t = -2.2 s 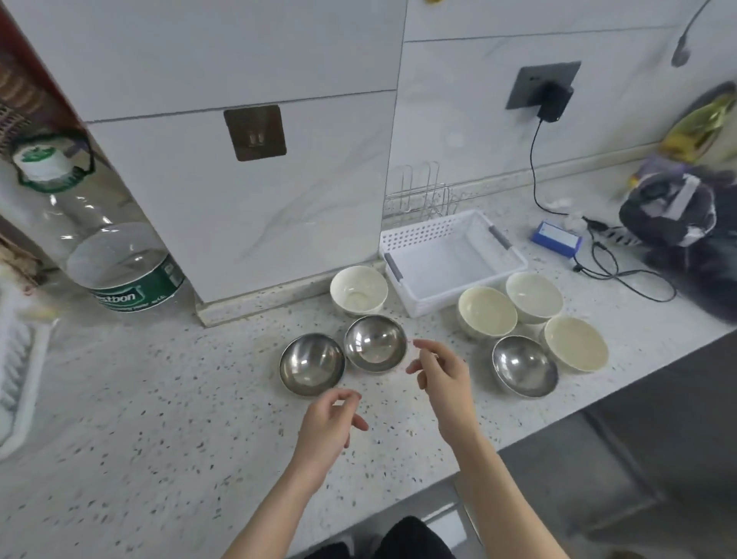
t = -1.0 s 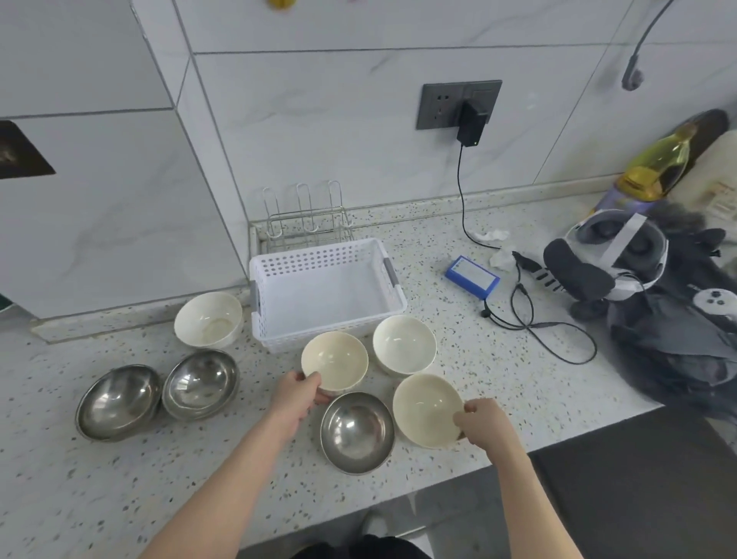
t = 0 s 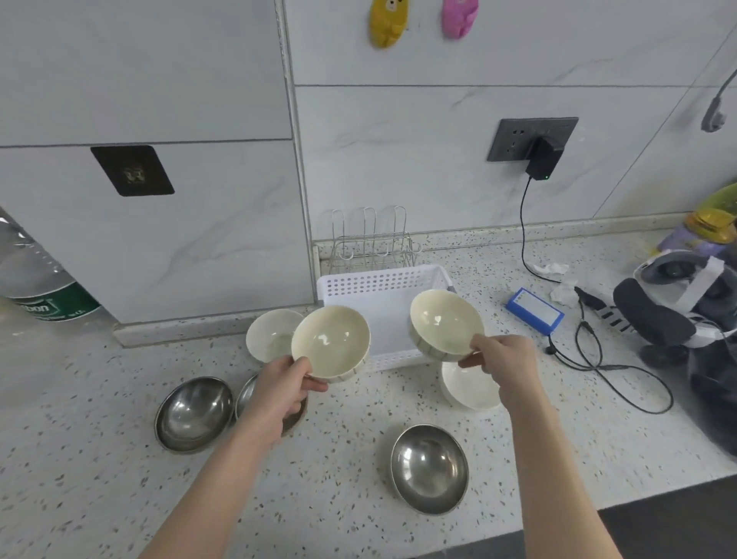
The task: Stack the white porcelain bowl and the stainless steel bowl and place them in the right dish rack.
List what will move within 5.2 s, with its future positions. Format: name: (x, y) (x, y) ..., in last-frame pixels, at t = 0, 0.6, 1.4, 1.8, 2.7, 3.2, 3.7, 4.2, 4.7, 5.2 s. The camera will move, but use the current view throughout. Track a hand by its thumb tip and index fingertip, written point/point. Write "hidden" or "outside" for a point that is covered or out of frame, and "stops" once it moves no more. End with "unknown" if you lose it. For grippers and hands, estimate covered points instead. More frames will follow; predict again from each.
cream porcelain bowl: (330, 342) (328, 311) (361, 296) (365, 291) (362, 297) stops
cream porcelain bowl: (446, 325) (377, 296) hidden hidden hidden hidden (363, 323) stops
white porcelain bowl: (274, 335) (274, 335) (274, 335) (274, 335) (274, 335) (274, 335) (274, 335) (279, 337) (277, 333) (300, 335)
white porcelain bowl: (470, 385) (470, 385) (470, 385) (470, 385) (470, 385) (470, 385) (470, 385) (470, 385) (474, 379) (498, 394)
left hand: (305, 369)/(316, 364) (307, 342)/(313, 334) (337, 315)/(339, 311) (345, 299)/(337, 298) (344, 309)/(339, 309) (350, 310)/(330, 297) (277, 335)/(260, 332) (257, 358)/(258, 354) (252, 356)/(261, 356) (274, 362)/(283, 359)
right hand: (474, 345)/(466, 356) (403, 309)/(400, 319) (398, 271)/(392, 287) (390, 293)/(384, 292) (391, 299)/(385, 304) (387, 298)/(384, 304) (401, 321)/(393, 319) (443, 375)/(435, 367) (482, 400)/(470, 421) (499, 429)/(485, 433)

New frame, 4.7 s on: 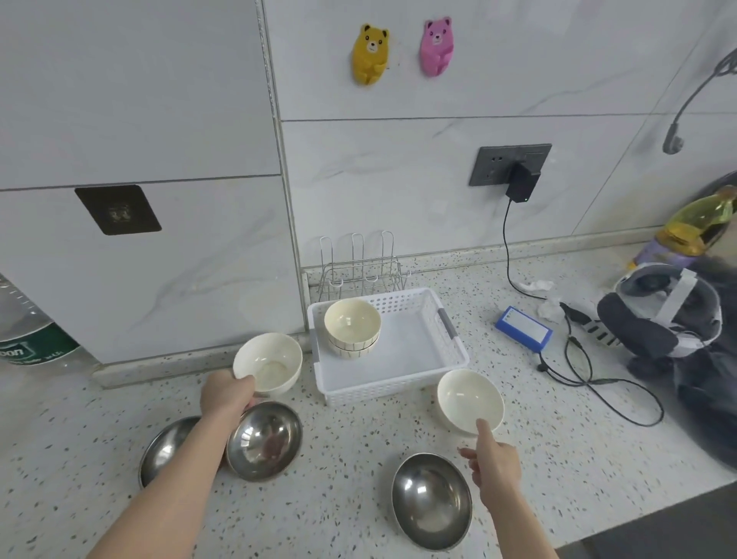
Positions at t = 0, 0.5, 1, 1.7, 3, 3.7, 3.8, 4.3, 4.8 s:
white porcelain bowl: (268, 364) (292, 366) (391, 351) (413, 328) hidden (413, 338) stops
white porcelain bowl: (470, 402) (495, 417) (522, 355) (475, 307) (411, 312) stops
left hand: (243, 391)/(252, 391) (266, 396)/(275, 393) (363, 366)/(373, 360) (403, 347)/(407, 349) (397, 329)/(397, 335) (388, 340)/(386, 339) (367, 352)/(366, 351) (224, 464)/(237, 474) (170, 494)/(138, 492)
right hand: (479, 423)/(469, 446) (499, 453)/(485, 458) (527, 393)/(521, 392) (493, 330)/(485, 325) (433, 317)/(432, 317) (440, 319)/(444, 306) (441, 323)/(442, 306) (358, 400)/(349, 388) (294, 452)/(310, 429)

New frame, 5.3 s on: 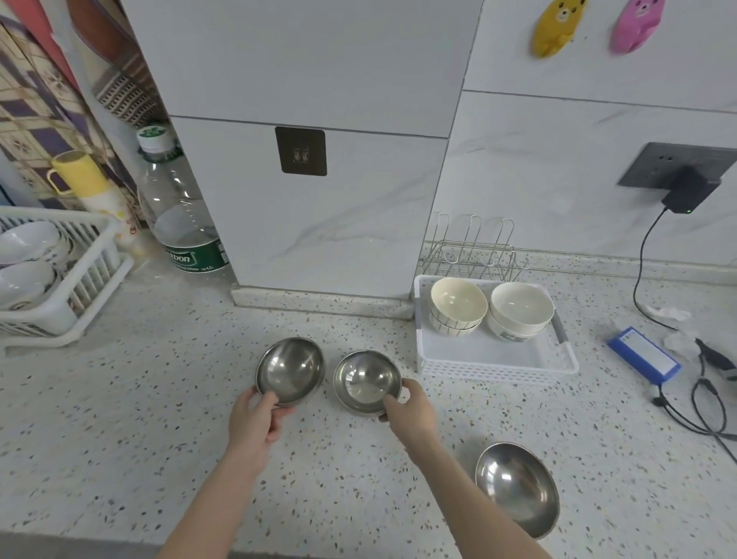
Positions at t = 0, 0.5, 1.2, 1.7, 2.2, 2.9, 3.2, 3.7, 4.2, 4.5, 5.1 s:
stainless steel bowl: (290, 371) (356, 333) (436, 324) (448, 327) (448, 334) (440, 335) (442, 336) (449, 332) (471, 341) (476, 338) (482, 336)
stainless steel bowl: (367, 383) (466, 326) (581, 311) (585, 346) (581, 349) (558, 344) (552, 348) (570, 350) stops
left hand: (276, 397)/(264, 384) (341, 359)/(335, 349) (420, 340)/(413, 330) (429, 344)/(420, 328) (430, 351)/(425, 337) (423, 351)/(415, 343) (426, 349)/(418, 342) (429, 344)/(428, 338) (438, 341)/(440, 349) (446, 320)/(444, 331) (477, 323)/(461, 316)
right hand: (388, 400)/(394, 381) (485, 355)/(483, 334) (595, 329)/(607, 300) (597, 339)/(592, 338) (583, 324)/(587, 339) (561, 327)/(558, 332) (551, 331)/(544, 334) (559, 326)/(560, 320) (506, 340)/(500, 329) (507, 333)/(511, 327) (503, 327)/(507, 329)

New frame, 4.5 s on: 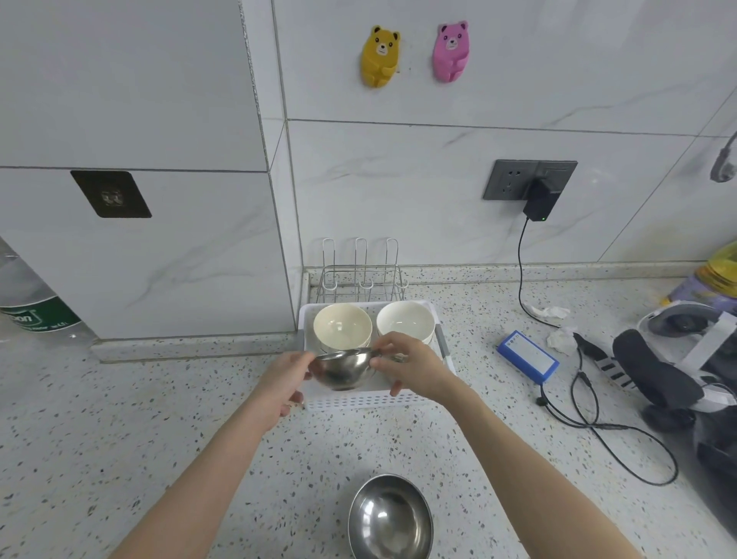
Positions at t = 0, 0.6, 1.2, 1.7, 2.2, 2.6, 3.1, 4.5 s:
stainless steel bowl: (390, 521) (390, 521) (390, 521) (390, 521) (392, 523) (374, 450) (353, 384) (346, 364)
left hand: (314, 353)/(317, 364) (342, 353)/(330, 347) (335, 378)/(332, 360) (322, 372)/(321, 370) (366, 522)/(374, 508) (340, 454)/(340, 462) (321, 384)/(326, 401) (332, 340)/(328, 350)
right hand: (370, 360)/(372, 353) (371, 353)/(379, 353) (355, 366)/(368, 362) (369, 375)/(362, 365) (408, 441)/(397, 425) (417, 403)/(407, 395) (385, 380)/(380, 344) (364, 352)/(369, 349)

